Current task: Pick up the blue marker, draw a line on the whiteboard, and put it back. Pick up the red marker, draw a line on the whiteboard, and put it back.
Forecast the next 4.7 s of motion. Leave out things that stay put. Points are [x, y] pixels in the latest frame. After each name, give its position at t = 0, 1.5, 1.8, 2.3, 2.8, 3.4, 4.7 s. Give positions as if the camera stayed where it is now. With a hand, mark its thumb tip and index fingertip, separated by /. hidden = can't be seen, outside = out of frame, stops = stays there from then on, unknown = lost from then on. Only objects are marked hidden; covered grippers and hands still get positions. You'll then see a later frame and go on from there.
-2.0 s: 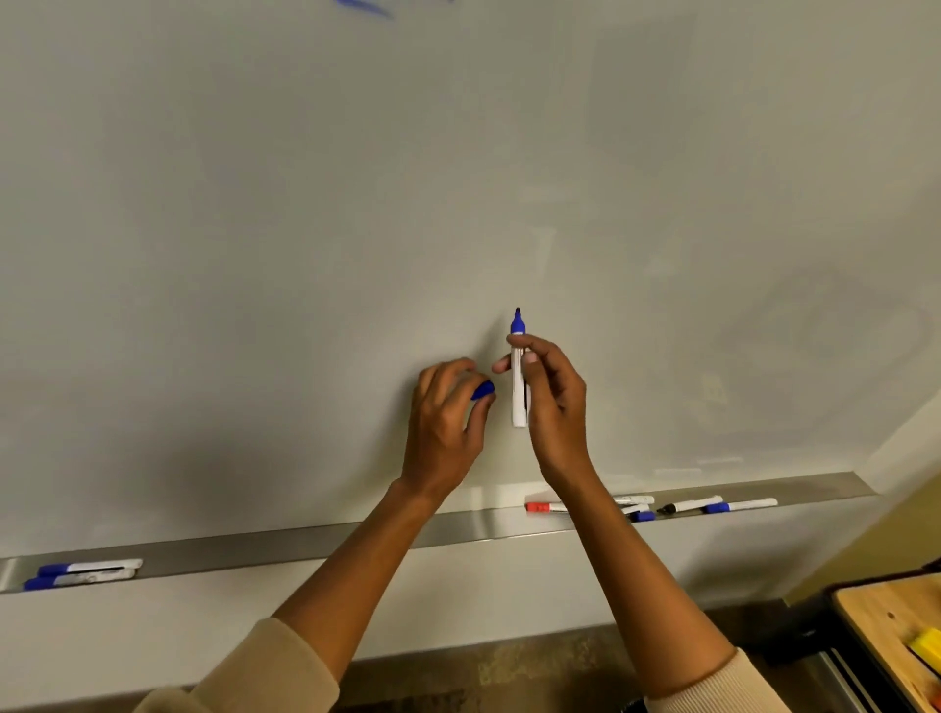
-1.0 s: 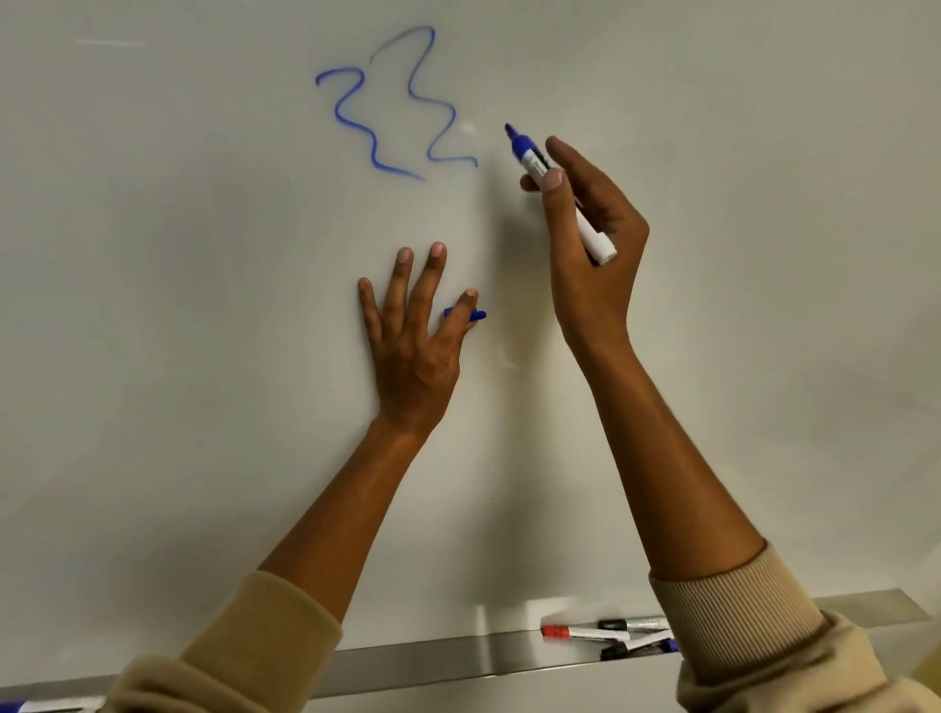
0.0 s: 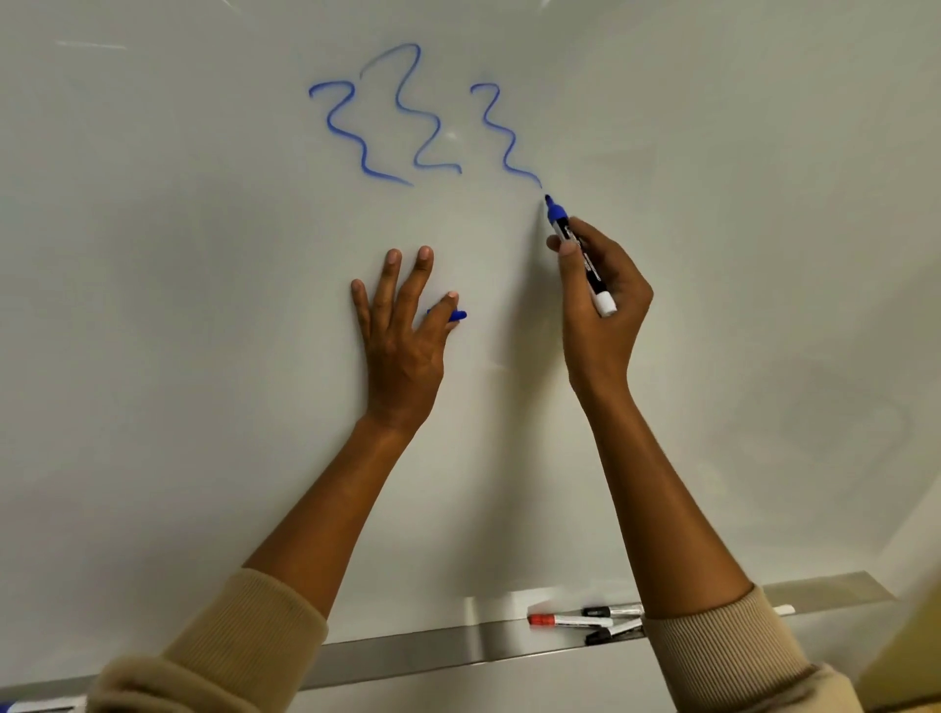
blue whiteboard marker: [581, 257] [313, 637] [206, 657] [79, 678] [62, 686] [33, 682] [77, 681]
left hand: [454, 314]/[453, 295] [292, 641]/[293, 651] [184, 662]/[186, 670] [57, 692]/[52, 679] [17, 707]/[27, 686] [100, 686]/[111, 687] [470, 677]/[463, 663]
right hand: [571, 247]/[571, 227] [332, 613]/[306, 640] [230, 635]/[199, 660] [134, 666]/[133, 670] [118, 678]/[119, 674] [190, 673]/[192, 666] [575, 634]/[564, 604]

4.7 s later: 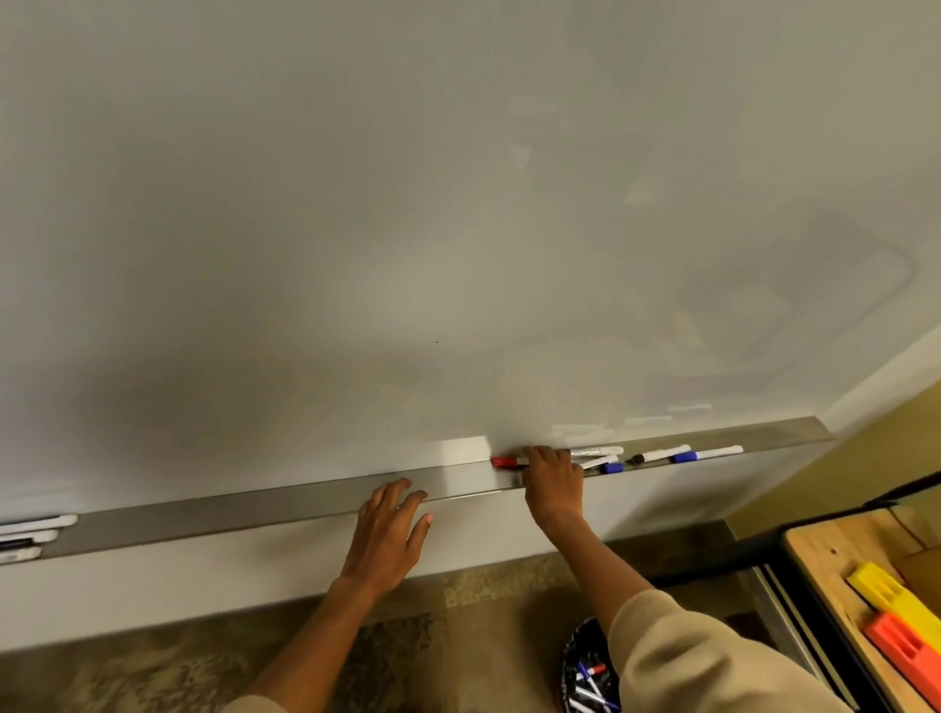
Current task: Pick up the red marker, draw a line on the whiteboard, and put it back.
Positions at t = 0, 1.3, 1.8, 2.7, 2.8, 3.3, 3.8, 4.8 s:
red whiteboard marker: [529, 462] [492, 428] [547, 382] [600, 179] [555, 142] outside [505, 144] [566, 405]
left hand: [429, 516]/[425, 502] [458, 444]/[455, 450] [498, 407]/[488, 414] [409, 185]/[414, 182] [392, 147]/[396, 134] [386, 118]/[377, 65] [398, 133]/[394, 91] [533, 410]/[537, 409]
right hand: [535, 475]/[526, 448] [500, 410]/[519, 413] [554, 362]/[515, 380] [571, 154]/[574, 121] [531, 110]/[541, 63] outside [496, 132]/[499, 78] [594, 370]/[550, 403]

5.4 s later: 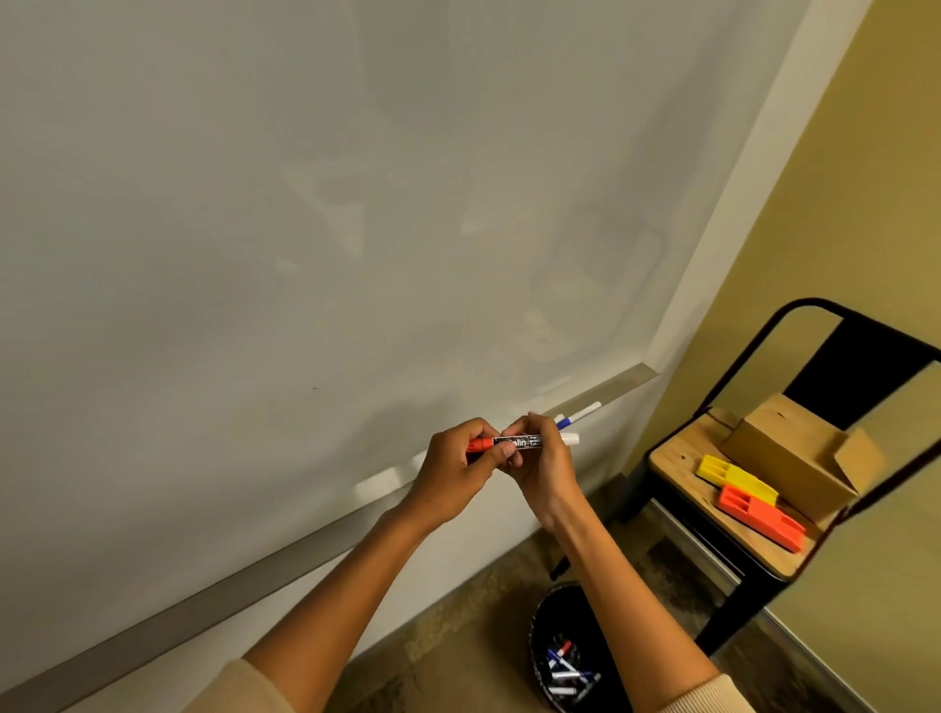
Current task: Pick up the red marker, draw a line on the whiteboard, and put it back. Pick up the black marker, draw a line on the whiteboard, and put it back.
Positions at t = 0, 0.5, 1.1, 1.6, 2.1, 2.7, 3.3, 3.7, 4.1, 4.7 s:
red whiteboard marker: [522, 442] [607, 530] [583, 611] [583, 611] [583, 611] hidden hidden hidden hidden hidden
black marker with black label: [479, 468] [479, 468] [479, 468] [479, 468] [479, 470] [409, 495] [388, 478] [403, 455] [509, 371] [336, 220]
left hand: [509, 442]/[504, 449] [558, 534]/[537, 493] [564, 556]/[551, 517] [503, 513]/[485, 479] [432, 506]/[416, 479] [395, 511]/[386, 492] [358, 500]/[359, 507] [370, 482]/[362, 506] [318, 454]/[318, 467] [206, 252]/[205, 244]
right hand: [527, 416]/[506, 444] [593, 520]/[587, 506] [614, 571]/[646, 545] [529, 498]/[539, 469] [471, 478]/[464, 465] [406, 499]/[389, 492] [405, 455]/[401, 475] [403, 437]/[386, 460] [510, 356]/[487, 368] [291, 206]/[288, 178]

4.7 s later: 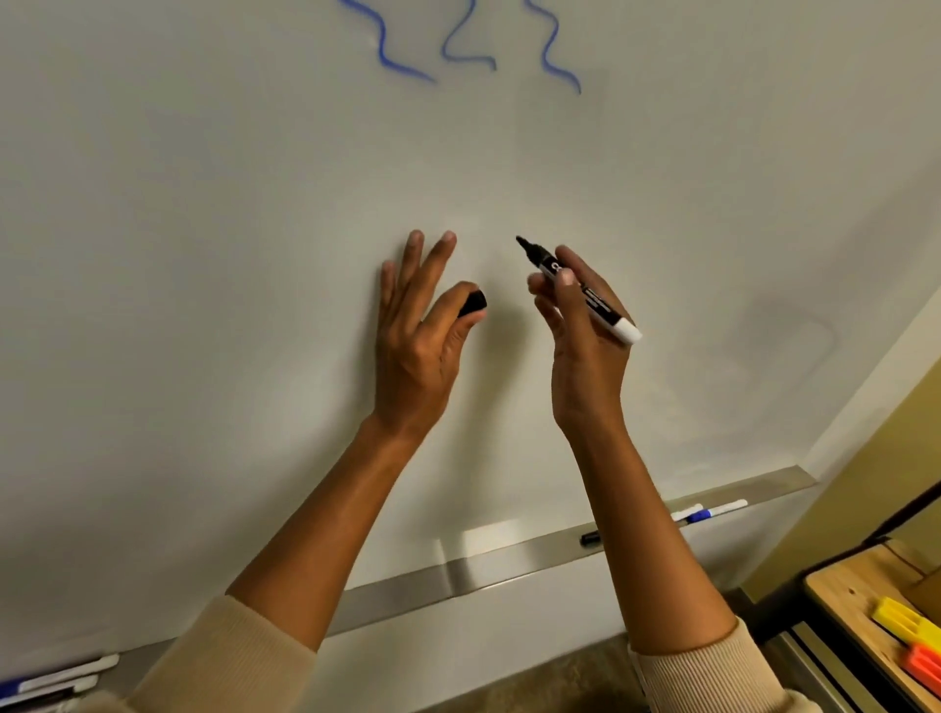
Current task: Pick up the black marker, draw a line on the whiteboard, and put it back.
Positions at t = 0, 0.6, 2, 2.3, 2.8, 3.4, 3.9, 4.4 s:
black marker with black label: [579, 291] [478, 206] [528, 477] [486, 519] [394, 605] [249, 648] [185, 675] [186, 673]
left hand: [476, 306]/[470, 298] [470, 289]/[458, 248] [482, 492]/[487, 480] [478, 526]/[476, 521] [384, 606]/[382, 611] [225, 658]/[223, 644] [153, 683]/[158, 677] [147, 686]/[156, 674]
right hand: [559, 278]/[556, 255] [476, 204]/[477, 166] [539, 442]/[516, 472] [483, 493]/[477, 519] [390, 586]/[379, 607] [266, 655]/[257, 650] [213, 665]/[198, 665] [212, 661]/[211, 645]

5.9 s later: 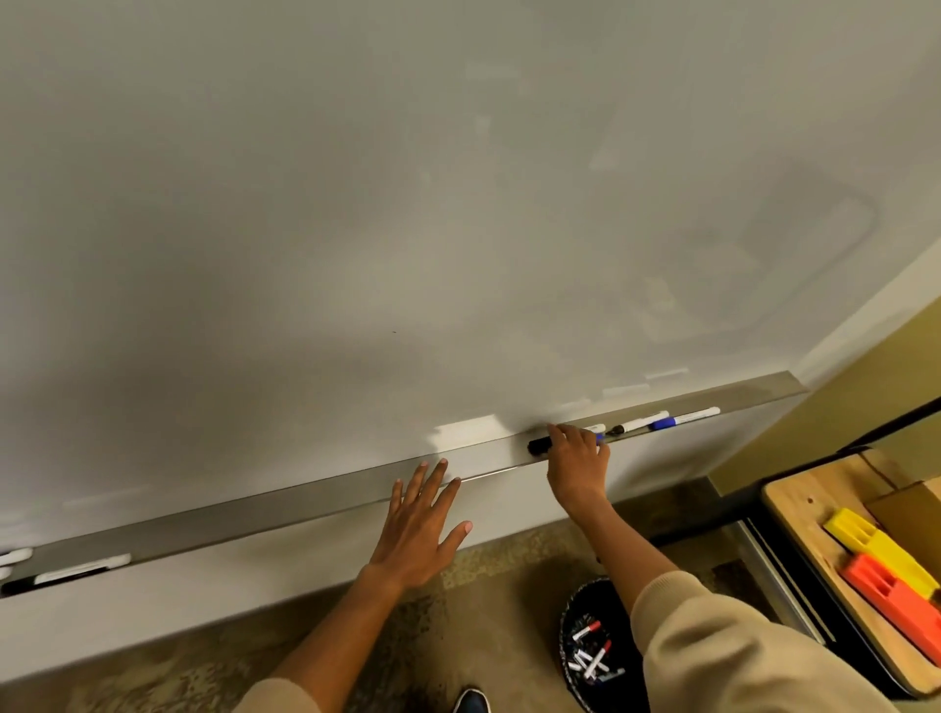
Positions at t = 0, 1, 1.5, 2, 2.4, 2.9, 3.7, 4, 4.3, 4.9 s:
black marker with white and red label: [566, 438] [428, 462] [401, 442] [456, 438] [515, 438] [685, 405] outside outside outside [486, 272]
left hand: [470, 520]/[457, 472] [405, 474]/[403, 469] [351, 469]/[357, 468] [395, 479]/[392, 484] [459, 477]/[438, 496] [428, 426]/[429, 437] [309, 136]/[306, 88] [327, 143]/[310, 73] [326, 144]/[313, 76] [337, 289]/[348, 264]
right hand: [562, 461]/[553, 427] [424, 470]/[417, 458] [395, 442]/[450, 424] [441, 421]/[413, 447] [520, 420]/[480, 444] [694, 392]/[651, 394] outside outside outside [509, 237]/[443, 239]

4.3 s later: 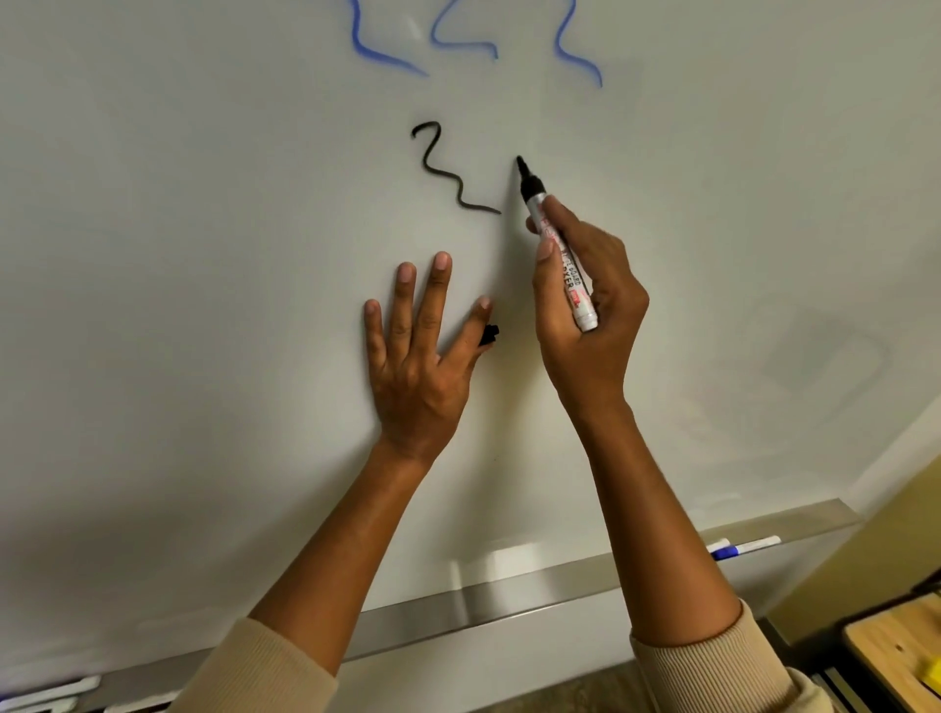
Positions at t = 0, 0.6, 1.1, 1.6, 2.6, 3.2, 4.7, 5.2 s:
black marker with white and red label: [557, 245] [603, 422] [563, 539] [610, 628] outside outside hidden hidden
uncapped black marker: [699, 552] [699, 552] [699, 552] [699, 552] [699, 552] [699, 552] [702, 544] [740, 489]
loose blue marker cap: [658, 570] [658, 570] [658, 570] [658, 570] [658, 570] [658, 570] [660, 566] [663, 527]
left hand: [478, 324]/[481, 285] [486, 431]/[487, 409] [513, 549]/[523, 541] [608, 630]/[601, 631] outside/[731, 701] [746, 709]/[731, 668] [648, 580]/[649, 570] [660, 536]/[662, 511]
right hand: [554, 248]/[560, 210] [626, 396]/[576, 397] [591, 513]/[548, 538] [619, 606]/[614, 634] outside outside [699, 534]/[696, 537] [740, 489]/[759, 496]

